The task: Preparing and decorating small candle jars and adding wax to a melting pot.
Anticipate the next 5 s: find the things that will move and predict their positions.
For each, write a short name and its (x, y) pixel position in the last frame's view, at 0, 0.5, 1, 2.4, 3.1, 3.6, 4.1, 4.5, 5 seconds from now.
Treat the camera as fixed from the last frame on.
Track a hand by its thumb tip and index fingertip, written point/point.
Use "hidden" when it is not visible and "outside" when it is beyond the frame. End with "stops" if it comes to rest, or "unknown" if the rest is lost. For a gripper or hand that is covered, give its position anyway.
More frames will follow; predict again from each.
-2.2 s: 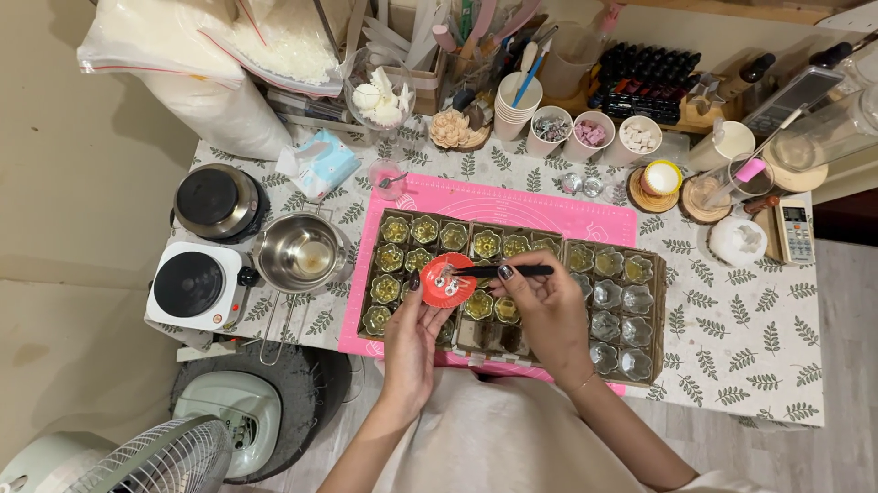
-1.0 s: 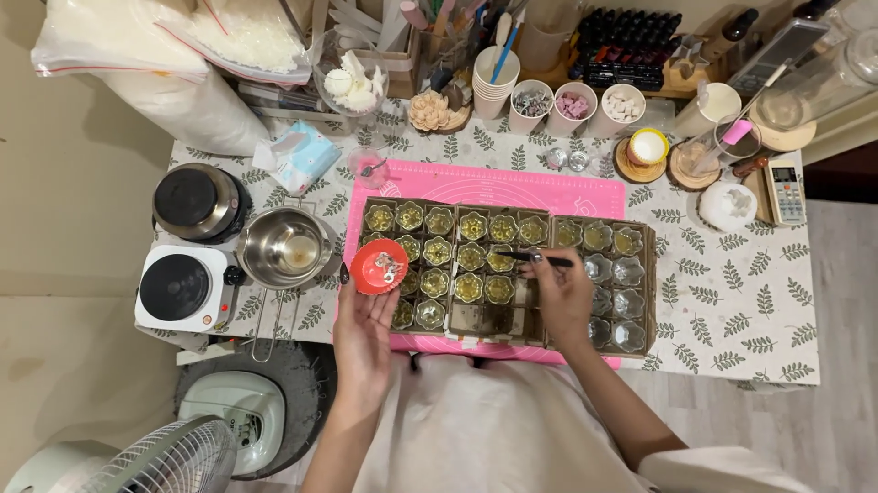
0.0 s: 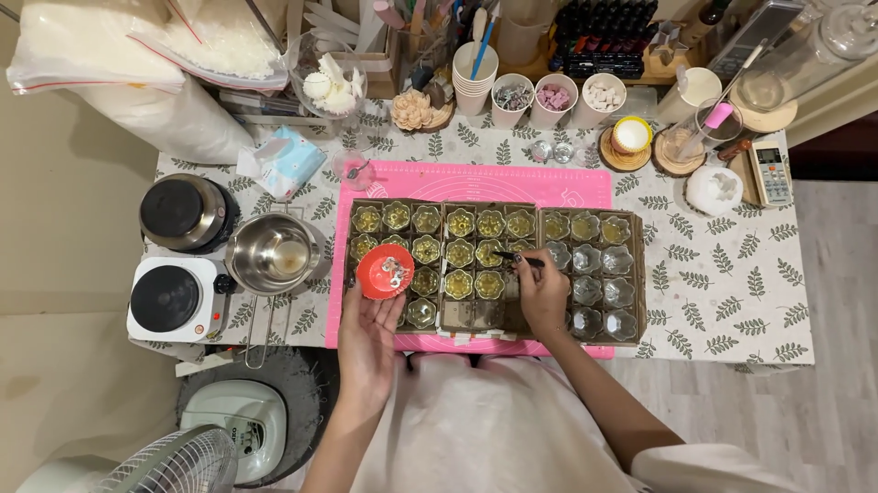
small red dish: (384, 271) (402, 270) (424, 275) (425, 273) (436, 281) (443, 283) (435, 279) (401, 276) (412, 276)
black tweezers: (519, 257) (542, 258) (479, 275) (478, 274) (441, 310) (442, 312) (553, 249) (561, 252) (550, 266)
left hand: (354, 288)/(373, 279) (370, 283)/(392, 273) (390, 285)/(417, 277) (390, 283)/(416, 277) (401, 291)/(426, 288) (408, 293)/(429, 292) (400, 289)/(423, 284) (368, 289)/(392, 279) (377, 288)/(400, 281)
right hand: (521, 261)/(523, 257) (544, 259)/(546, 256) (486, 280)/(484, 275) (481, 280)/(479, 273) (471, 347)/(449, 328) (471, 350)/(448, 332) (561, 247)/(562, 248) (564, 252)/(565, 251) (553, 269)/(555, 266)

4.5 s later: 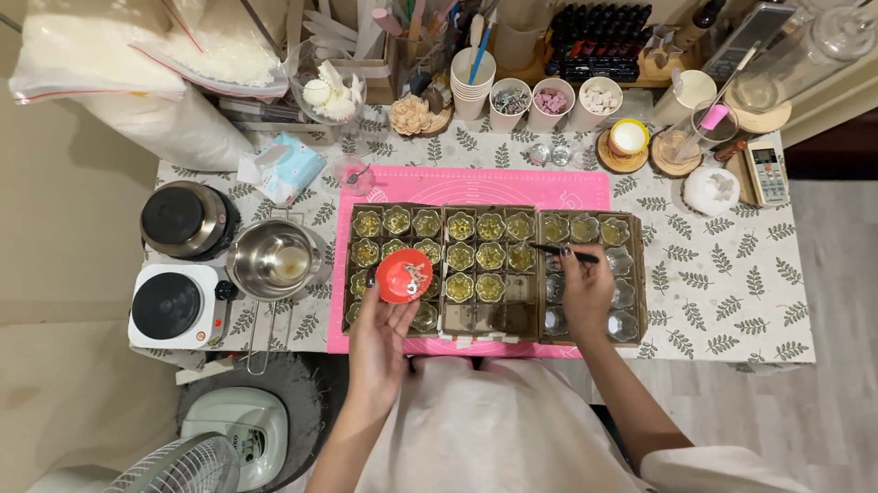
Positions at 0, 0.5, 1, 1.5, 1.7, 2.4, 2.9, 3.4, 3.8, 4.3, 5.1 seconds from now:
small red dish: (403, 275) (414, 276) (422, 277) (436, 278) (435, 279) (394, 270) (376, 270) (380, 269) (404, 276) (424, 279) (425, 277)
black tweezers: (562, 252) (551, 266) (553, 267) (486, 295) (482, 295) (522, 261) (493, 283) (499, 283) (518, 265) (467, 280) (461, 277)
left hand: (371, 288)/(394, 279) (380, 288)/(403, 281) (389, 285)/(413, 281) (401, 288)/(423, 283) (403, 289)/(421, 287) (361, 285)/(383, 273) (343, 286)/(363, 274) (346, 283)/(371, 274) (369, 285)/(395, 274) (390, 294)/(412, 287) (394, 292)/(415, 286)
right hand: (565, 253)/(566, 252) (554, 270)/(556, 266) (554, 271)/(557, 268) (502, 302)/(493, 290) (492, 306)/(485, 291) (525, 263)/(525, 259) (498, 285)/(497, 280) (502, 286)/(502, 279) (524, 267)/(523, 261) (476, 285)/(473, 274) (470, 280)/(466, 271)

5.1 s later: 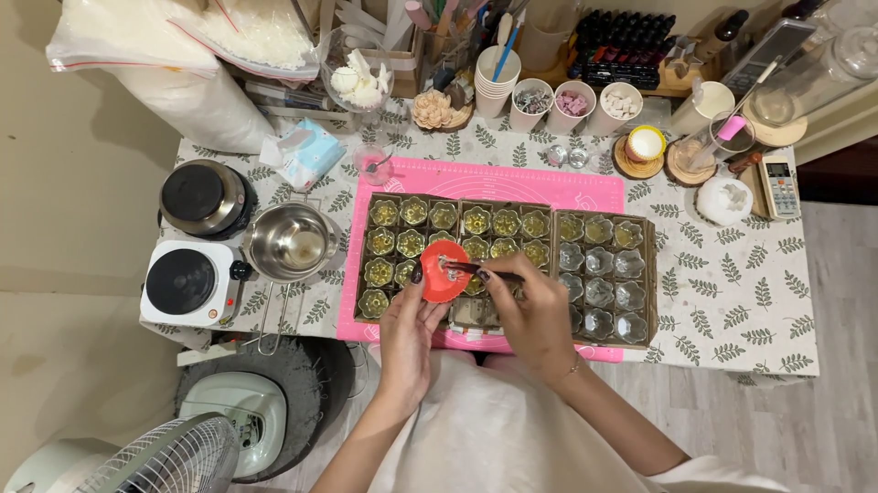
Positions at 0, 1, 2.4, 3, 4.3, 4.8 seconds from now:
black tweezers: (484, 271) (484, 273) (494, 264) (493, 254) (494, 259) (496, 264)
left hand: (414, 284)/(433, 280) (413, 285)/(437, 279) (425, 276)/(442, 280) (425, 276)/(443, 279) (426, 275)/(451, 274) (426, 274)/(450, 273)
right hand: (493, 275)/(489, 266) (495, 280)/(490, 269) (499, 268)/(497, 255) (499, 258)/(498, 247) (498, 263)/(496, 254) (507, 270)/(503, 260)

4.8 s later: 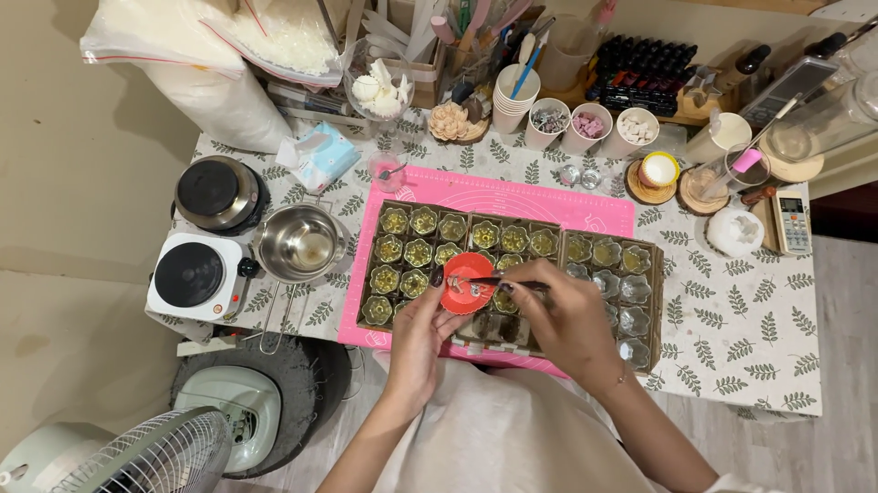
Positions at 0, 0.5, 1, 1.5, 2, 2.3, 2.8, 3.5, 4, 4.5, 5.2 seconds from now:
small red dish: (466, 283) (467, 283) (468, 282) (466, 282) (469, 284) (468, 285) (425, 275) (439, 280) (448, 282) (470, 288) (498, 291)
black tweezers: (505, 282) (501, 284) (492, 286) (513, 285) (484, 293) (499, 292) (585, 280) (552, 302) (570, 292) (542, 298) (530, 302)
left hand: (433, 287)/(457, 287) (434, 287)/(459, 286) (436, 286)/(461, 286) (431, 286)/(455, 287) (435, 287)/(458, 289) (434, 287)/(458, 288) (395, 284)/(419, 281) (408, 286)/(431, 284) (418, 288)/(438, 290) (437, 291)/(457, 292) (465, 288)/(487, 294)
right hand: (515, 289)/(511, 279) (509, 290)/(503, 279) (497, 291)/(495, 283) (518, 291)/(515, 277) (505, 322)/(491, 301) (522, 306)/(512, 292) (593, 280)/(592, 276) (555, 303)/(555, 300) (574, 292)/(573, 288) (553, 304)/(550, 297) (546, 315)/(540, 304)

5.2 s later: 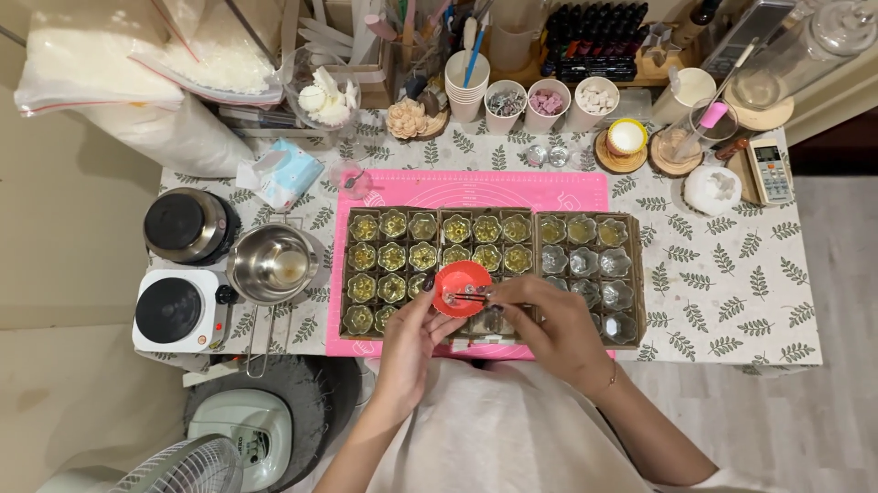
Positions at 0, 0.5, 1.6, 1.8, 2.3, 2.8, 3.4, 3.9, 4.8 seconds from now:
small red dish: (461, 289) (458, 276) (460, 274) (462, 276) (471, 273) (477, 274) (466, 270) (469, 272) (473, 273)
black tweezers: (488, 297) (610, 232) (581, 244) (597, 241) (529, 269) (529, 266) (623, 236) (604, 244) (605, 248)
left hand: (426, 291)/(450, 293) (426, 281)/(450, 281) (428, 275)/(454, 279) (431, 278)/(456, 281) (438, 280)/(455, 284) (444, 280)/(460, 281) (435, 274)/(457, 277) (439, 274)/(459, 279) (442, 272)/(463, 277)
right hand: (507, 308)/(498, 298) (616, 235)/(616, 230) (579, 247)/(582, 239) (598, 244)/(599, 239) (535, 271)/(532, 264) (532, 266)/(529, 262) (625, 236)/(625, 235) (605, 246)/(608, 244) (604, 251)/(607, 245)

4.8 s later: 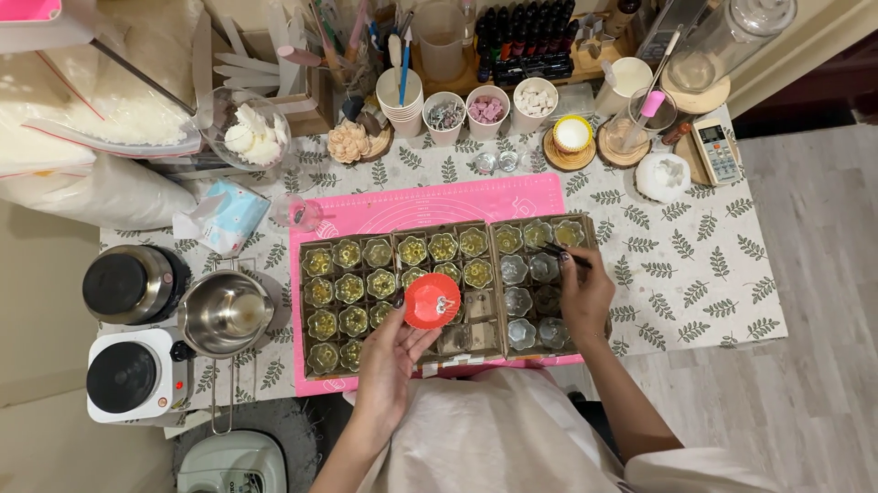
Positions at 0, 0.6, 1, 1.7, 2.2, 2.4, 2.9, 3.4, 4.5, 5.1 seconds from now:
small red dish: (431, 301) (438, 296) (442, 300) (443, 311) (445, 311) stops
black tweezers: (567, 255) (502, 301) (483, 300) (477, 310) (480, 312) (487, 309) (477, 325) (509, 312) (590, 262) (581, 274)
left hand: (398, 306)/(422, 306) (408, 310)/(422, 310) (410, 313)/(423, 310) (410, 314)/(430, 306) (413, 314)/(433, 307) (413, 314)/(434, 308) stops
right hand: (566, 258)/(568, 252) (507, 307)/(504, 290) (487, 304)/(485, 288) (507, 343)/(479, 322) (514, 329)/(497, 315) (521, 323)/(506, 309) (512, 352)/(494, 336) (536, 320)/(523, 311) (590, 265)/(591, 256) (584, 280)/(579, 268)

